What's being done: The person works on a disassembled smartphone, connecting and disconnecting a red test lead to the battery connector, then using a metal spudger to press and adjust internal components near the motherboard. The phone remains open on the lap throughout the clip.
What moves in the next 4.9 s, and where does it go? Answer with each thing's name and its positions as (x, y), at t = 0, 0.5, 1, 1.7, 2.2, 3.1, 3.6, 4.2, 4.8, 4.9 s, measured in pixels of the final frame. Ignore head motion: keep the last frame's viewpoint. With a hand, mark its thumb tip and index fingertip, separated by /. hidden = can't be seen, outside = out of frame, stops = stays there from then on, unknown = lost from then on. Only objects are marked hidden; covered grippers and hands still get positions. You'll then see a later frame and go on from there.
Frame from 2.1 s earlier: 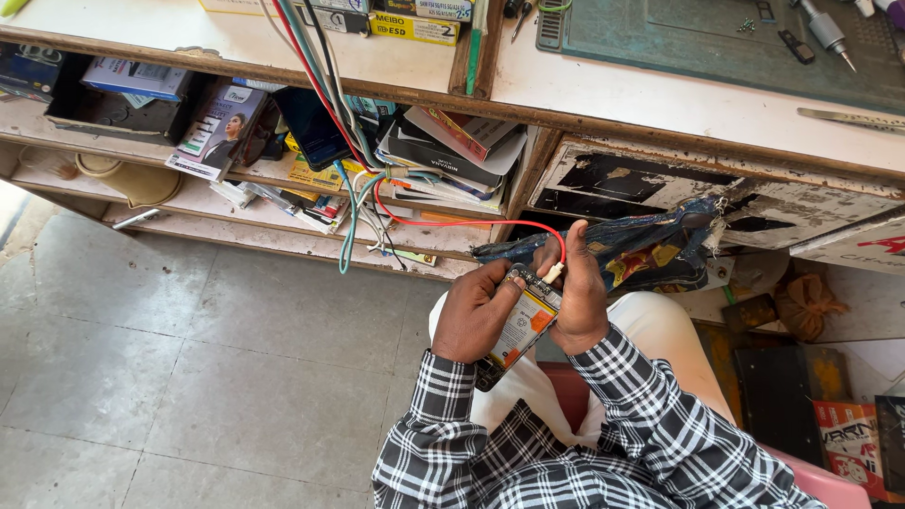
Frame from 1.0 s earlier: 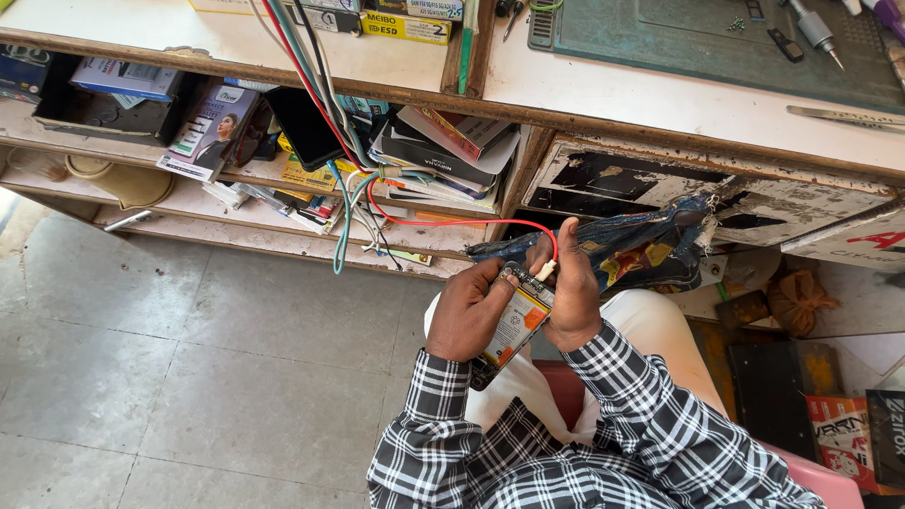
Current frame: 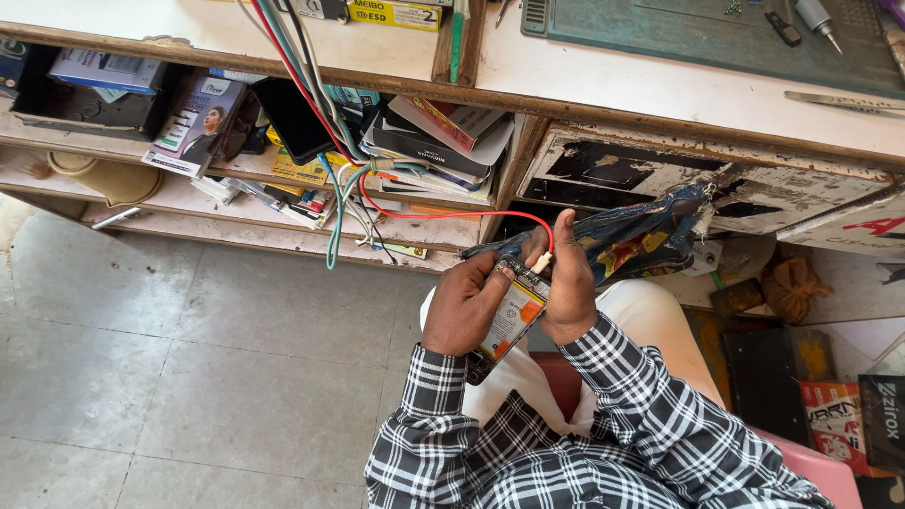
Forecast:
right hand: (576, 214)/(542, 263) (575, 214)/(541, 262) (573, 212)/(540, 261) (574, 213)/(540, 263) (575, 215)/(543, 265) (552, 236)/(526, 248) (551, 239)/(522, 242) (557, 225)/(530, 251) (585, 216)/(547, 263) (585, 215)/(550, 263)

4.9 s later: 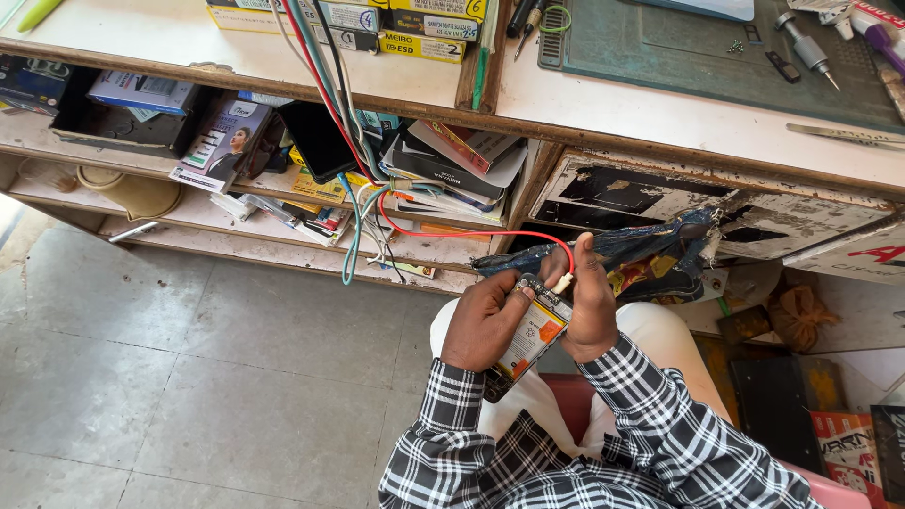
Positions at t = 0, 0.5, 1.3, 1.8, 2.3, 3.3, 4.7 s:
right hand: (594, 238)/(559, 285) (588, 236)/(555, 280) (552, 262)/(538, 267) (593, 245)/(551, 279) (589, 244)/(551, 276) (559, 276)/(516, 273) (595, 239)/(559, 288)

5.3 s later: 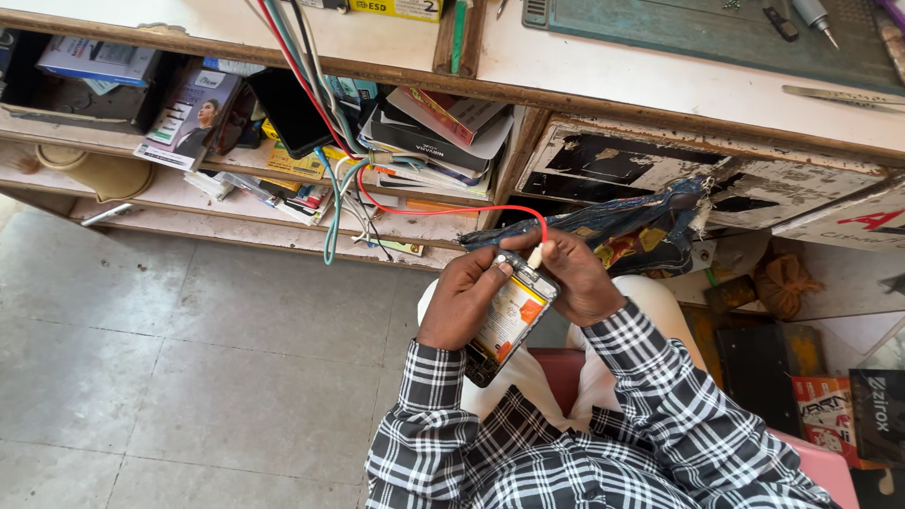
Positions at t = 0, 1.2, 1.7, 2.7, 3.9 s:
open smartphone with exposed battery: (506, 317) (507, 309) (506, 303) (492, 290) (493, 292)
red cable with white plug: (448, 211) (452, 201) (456, 201) (442, 214) (419, 221)
left hand: (510, 266)/(521, 269) (504, 255)/(500, 268) (497, 255)/(501, 261) (475, 242)/(481, 250) (479, 241)/(489, 246)
right hand: (548, 244)/(510, 244) (563, 210)/(548, 219) (557, 222)/(542, 223) (533, 237)/(521, 243) (539, 256)/(540, 239)

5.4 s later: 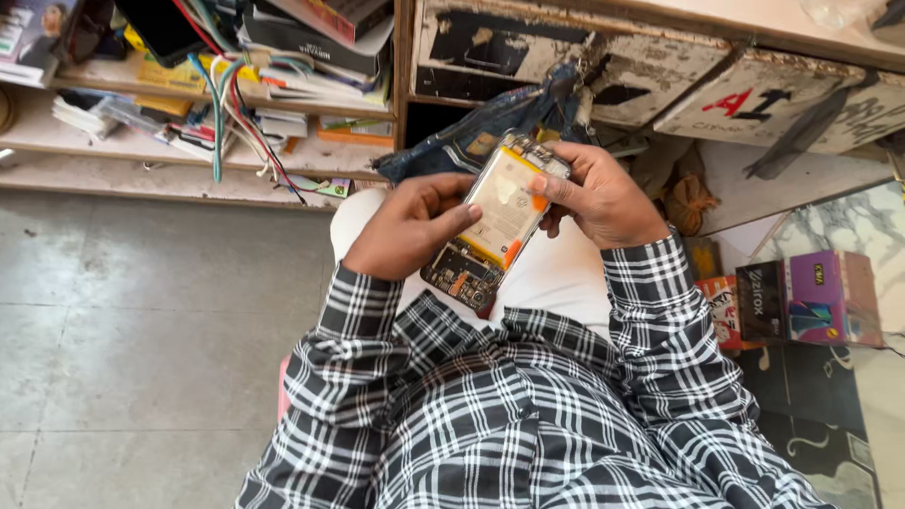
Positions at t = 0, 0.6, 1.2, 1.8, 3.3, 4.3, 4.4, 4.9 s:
open smartphone with exposed battery: (498, 221) (522, 163) (516, 181) (499, 185) (507, 224) (481, 224) stops
left hand: (481, 206)/(497, 188) (509, 182)/(520, 161) (505, 178)/(515, 167) (494, 171)/(507, 155) (516, 214)/(524, 200) (485, 206)/(504, 191) (484, 203)/(503, 191) (494, 210)/(506, 190)
right hand: (537, 178)/(519, 168) (565, 212)/(549, 173) (559, 231)/(542, 206) (532, 256)/(526, 209) (560, 238)/(552, 231) (540, 252)/(526, 227) (537, 254)/(522, 228) (532, 248)/(519, 236)

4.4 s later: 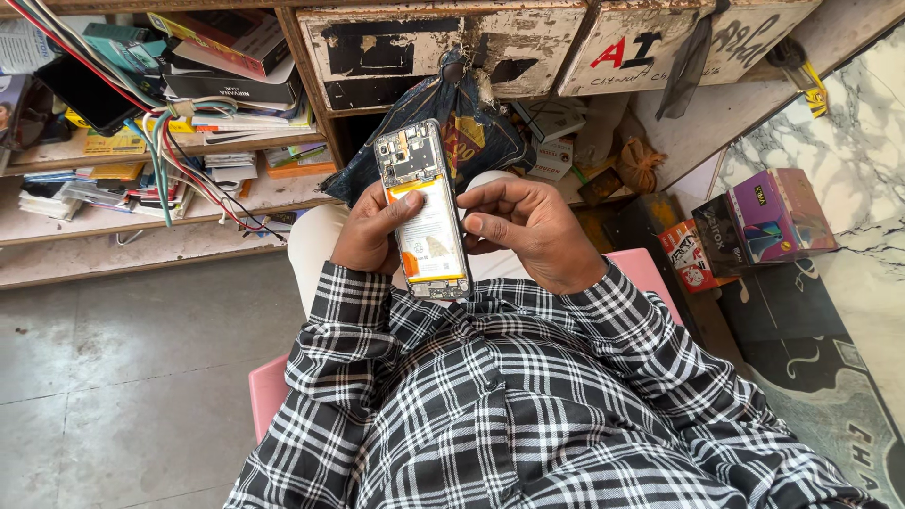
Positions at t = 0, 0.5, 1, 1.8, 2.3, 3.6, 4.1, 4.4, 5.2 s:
open smartphone with exposed battery: (423, 211) (426, 212) (430, 215) (428, 213) (421, 210) (392, 233) (412, 218) (432, 226) (444, 221)
left hand: (420, 189)/(438, 177) (431, 194)/(441, 176) (441, 200)/(448, 185) (435, 195)/(444, 178) (421, 191)/(432, 171) (357, 172)/(413, 208) (398, 155)/(430, 196) (453, 193)/(455, 183) (470, 221)/(459, 183)
right hand: (477, 222)/(460, 204) (473, 220)/(462, 214) (470, 216)/(463, 217) (472, 208)/(462, 211) (485, 207)/(477, 214) (427, 259)/(420, 256) (461, 241)/(455, 238) (479, 213)/(475, 211) (479, 206)/(482, 201)

